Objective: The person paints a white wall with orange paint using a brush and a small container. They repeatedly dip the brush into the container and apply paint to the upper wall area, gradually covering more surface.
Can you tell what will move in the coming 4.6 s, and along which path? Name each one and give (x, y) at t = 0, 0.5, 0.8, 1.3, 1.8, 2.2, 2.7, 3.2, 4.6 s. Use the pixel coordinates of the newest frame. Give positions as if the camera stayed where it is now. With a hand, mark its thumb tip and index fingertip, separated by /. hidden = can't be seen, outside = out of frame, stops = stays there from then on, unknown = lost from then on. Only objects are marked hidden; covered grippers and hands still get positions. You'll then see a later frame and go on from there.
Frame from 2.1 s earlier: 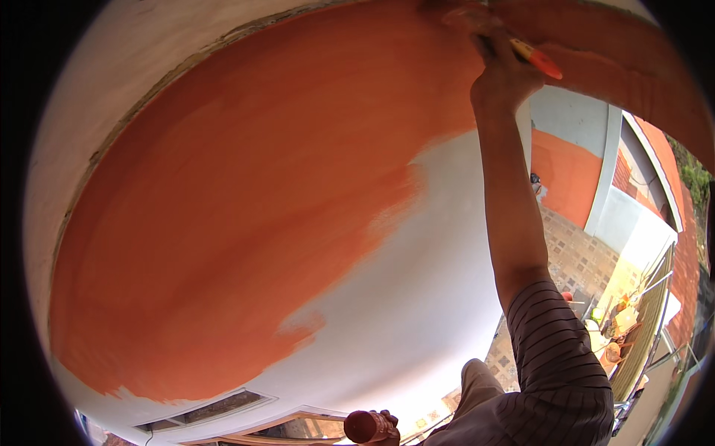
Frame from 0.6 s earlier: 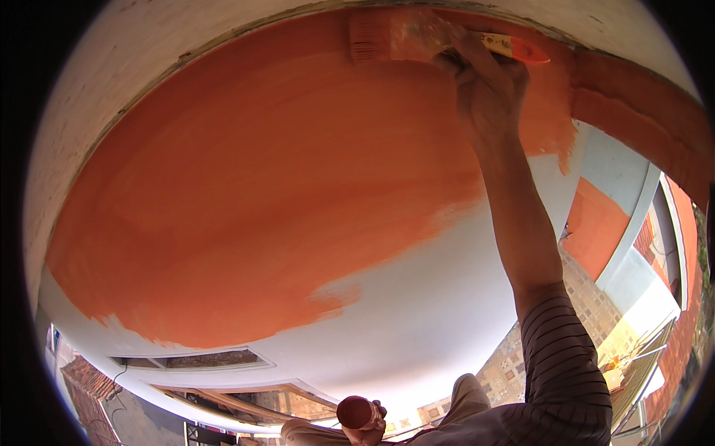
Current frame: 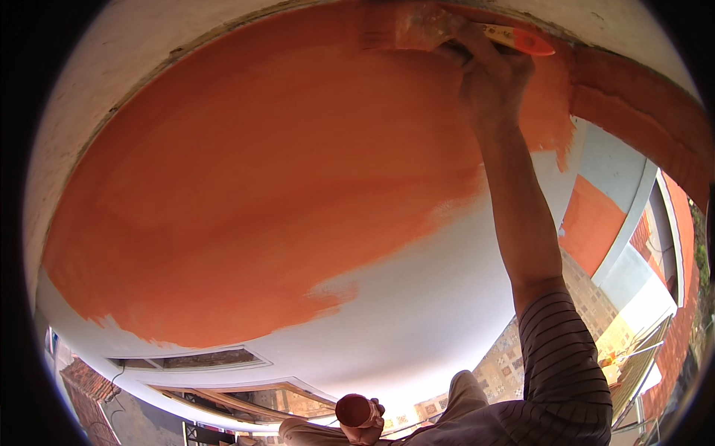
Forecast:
paintbrush with orange-tipped handle: (456, 31) (476, 34) (488, 35) (524, 45) (553, 55) (572, 60) (569, 70) (527, 60) (571, 70)
right hand: (461, 20)/(467, 6) (485, 27)/(488, 17) (499, 31)/(500, 21) (532, 44)/(531, 36) (556, 52)/(556, 45) (574, 60)/(573, 55) (563, 68)/(566, 60) (533, 64)/(523, 59) (567, 76)/(566, 70)

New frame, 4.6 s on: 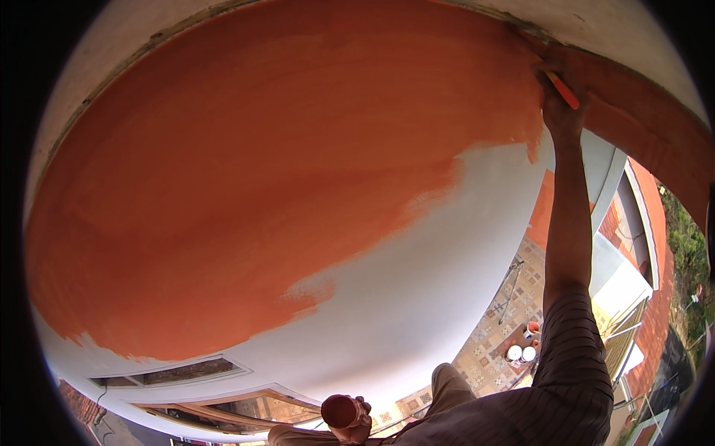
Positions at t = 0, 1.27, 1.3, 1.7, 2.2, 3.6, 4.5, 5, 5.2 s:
paintbrush with orange-tipped handle: (544, 67) (541, 69) (535, 65) (521, 59) (535, 57) (271, 85) (359, 29) (401, 29) (416, 28)
right hand: (540, 72)/(540, 66) (535, 69)/(535, 63) (533, 68)/(533, 62) (509, 63)/(510, 58) (530, 60)/(532, 55) (252, 92)/(251, 75) (363, 19)/(367, 8) (409, 20)/(411, 11) (425, 21)/(427, 12)

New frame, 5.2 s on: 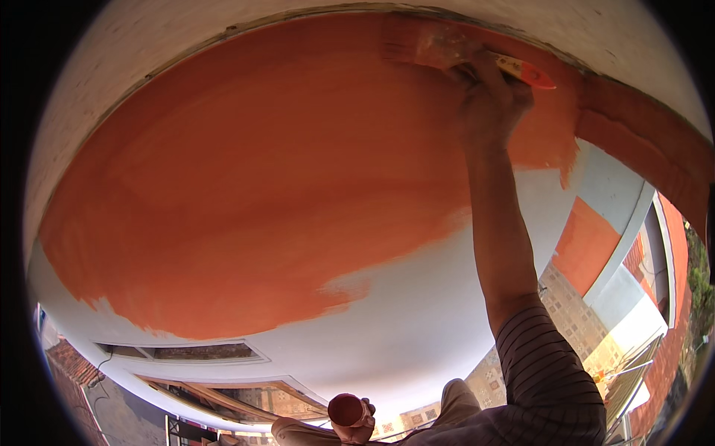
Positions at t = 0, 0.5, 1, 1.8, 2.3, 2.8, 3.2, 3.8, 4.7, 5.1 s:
paintbrush with orange-tipped handle: (469, 55) (510, 66) (592, 108) (592, 100) (588, 112) (609, 110) (614, 105) (631, 116) (622, 109) (592, 91)
right hand: (477, 49)/(480, 41) (516, 62)/(518, 56) (589, 101)/(590, 102) (580, 99)/(583, 96) (583, 110)/(586, 109) (606, 101)/(609, 103) (608, 99)/(611, 101) (627, 104)/(631, 108) (620, 118)/(616, 102) (595, 98)/(596, 83)

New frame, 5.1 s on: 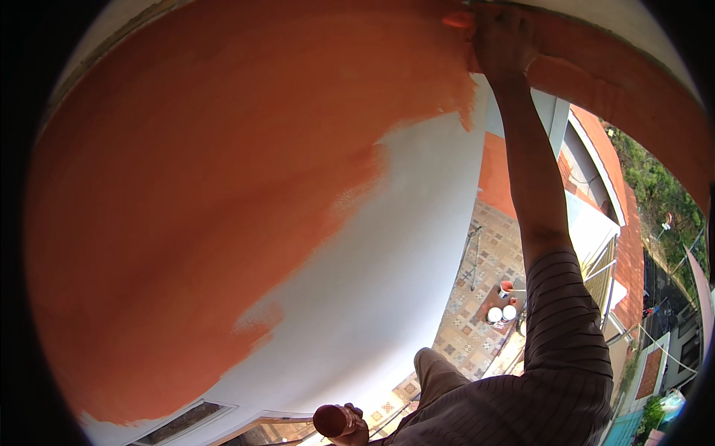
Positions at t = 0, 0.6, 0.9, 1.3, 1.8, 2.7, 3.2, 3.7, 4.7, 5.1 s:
paintbrush with orange-tipped handle: (483, 21) (456, 13) (449, 13) (506, 24) (511, 23) (485, 262) (443, 312) (456, 307) (423, 333) (428, 330)
small round paint container: (333, 421) (333, 422) (332, 422) (333, 421) (333, 423) (353, 421) (375, 404) (361, 420) (389, 375) (411, 358)
left hand: (319, 416)/(333, 411) (322, 418)/(334, 407) (319, 421)/(332, 407) (320, 417)/(336, 412) (320, 419)/(336, 408) (331, 416)/(349, 400) (350, 398)/(370, 387) (340, 414)/(360, 399) (371, 369)/(394, 359) (414, 352)/(413, 341)
right hand: (487, 28)/(487, 11) (460, 14)/(458, 2) (448, 15)/(442, 1) (490, 14)/(494, 19) (501, 17)/(510, 20) (474, 260)/(480, 254) (434, 313)/(435, 310) (456, 299)/(448, 303) (423, 339)/(415, 341) (435, 333)/(421, 335)

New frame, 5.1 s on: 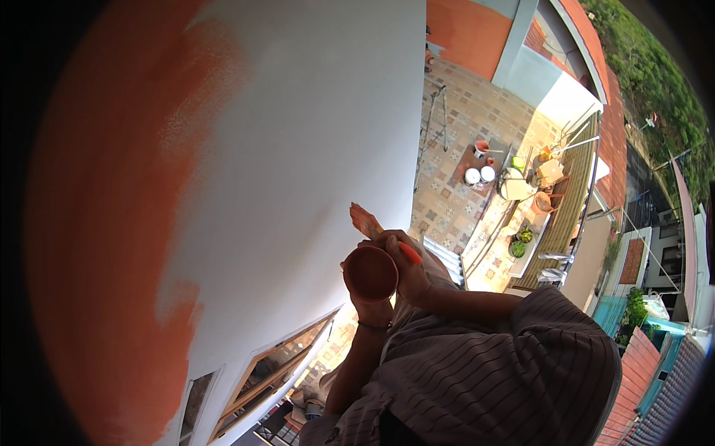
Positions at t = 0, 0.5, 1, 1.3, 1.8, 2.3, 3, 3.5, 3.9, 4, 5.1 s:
paintbrush with orange-tipped handle: (384, 234) (382, 242) (382, 239) (410, 216) (432, 216) (428, 212) (409, 213) (385, 228) (384, 224) (383, 220) (424, 222)
small round paint container: (370, 273) (375, 282) (380, 270) (402, 249) (418, 252) (418, 246) (402, 247) (368, 268) (356, 271) (354, 269) (346, 257)
left hand: (371, 266)/(368, 250) (363, 271)/(364, 264) (341, 280)/(342, 286) (391, 321)/(385, 325) (390, 324)/(392, 326) (391, 334)/(392, 332) (393, 326)/(392, 326) (358, 256)/(365, 239) (349, 259)/(366, 247) (349, 260)/(367, 249) (329, 247)/(354, 235)
right hand: (392, 237)/(377, 240) (387, 244)/(375, 245) (392, 240)/(385, 240) (423, 212)/(409, 219) (440, 215)/(427, 218) (437, 209)/(426, 213) (418, 208)/(406, 215) (383, 233)/(381, 232) (371, 237)/(370, 234) (371, 237)/(370, 232) (452, 222)/(444, 215)

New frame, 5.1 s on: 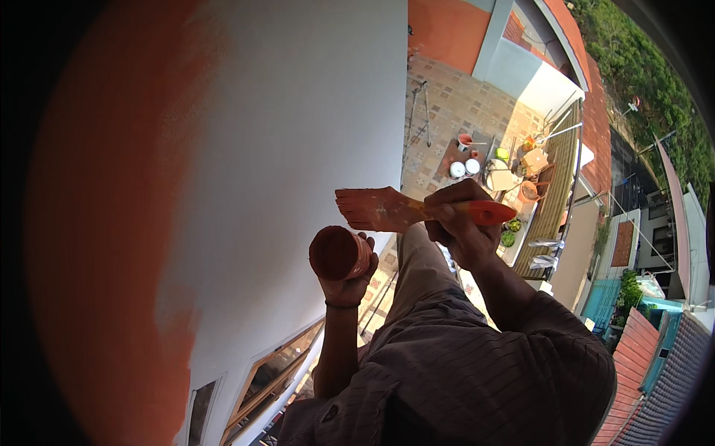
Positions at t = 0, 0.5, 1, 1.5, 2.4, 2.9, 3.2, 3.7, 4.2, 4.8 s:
paintbrush with orange-tipped handle: (416, 210) (409, 224) (405, 245) (389, 250) (400, 220) (410, 208) (409, 213) (392, 242) outside hidden
small round paint container: (338, 254) (354, 240) (355, 237) (364, 241) (354, 241) (356, 235) (346, 235) (340, 238) (336, 251) (328, 281)
left hand: (321, 245)/(345, 232) (325, 238)/(343, 220) (326, 235)/(344, 219) (323, 237)/(342, 224) (321, 237)/(339, 217) (324, 235)/(340, 214) (318, 234)/(335, 214) (317, 234)/(335, 215) (349, 245)/(356, 233) (349, 276)/(341, 264)
right hand: (443, 208)/(434, 201) (444, 224)/(430, 205) (424, 254)/(419, 236) (391, 257)/(385, 245) (414, 223)/(409, 208) (434, 198)/(426, 189) (452, 190)/(426, 196) (426, 253)/(411, 253) (420, 11)/outside unknown

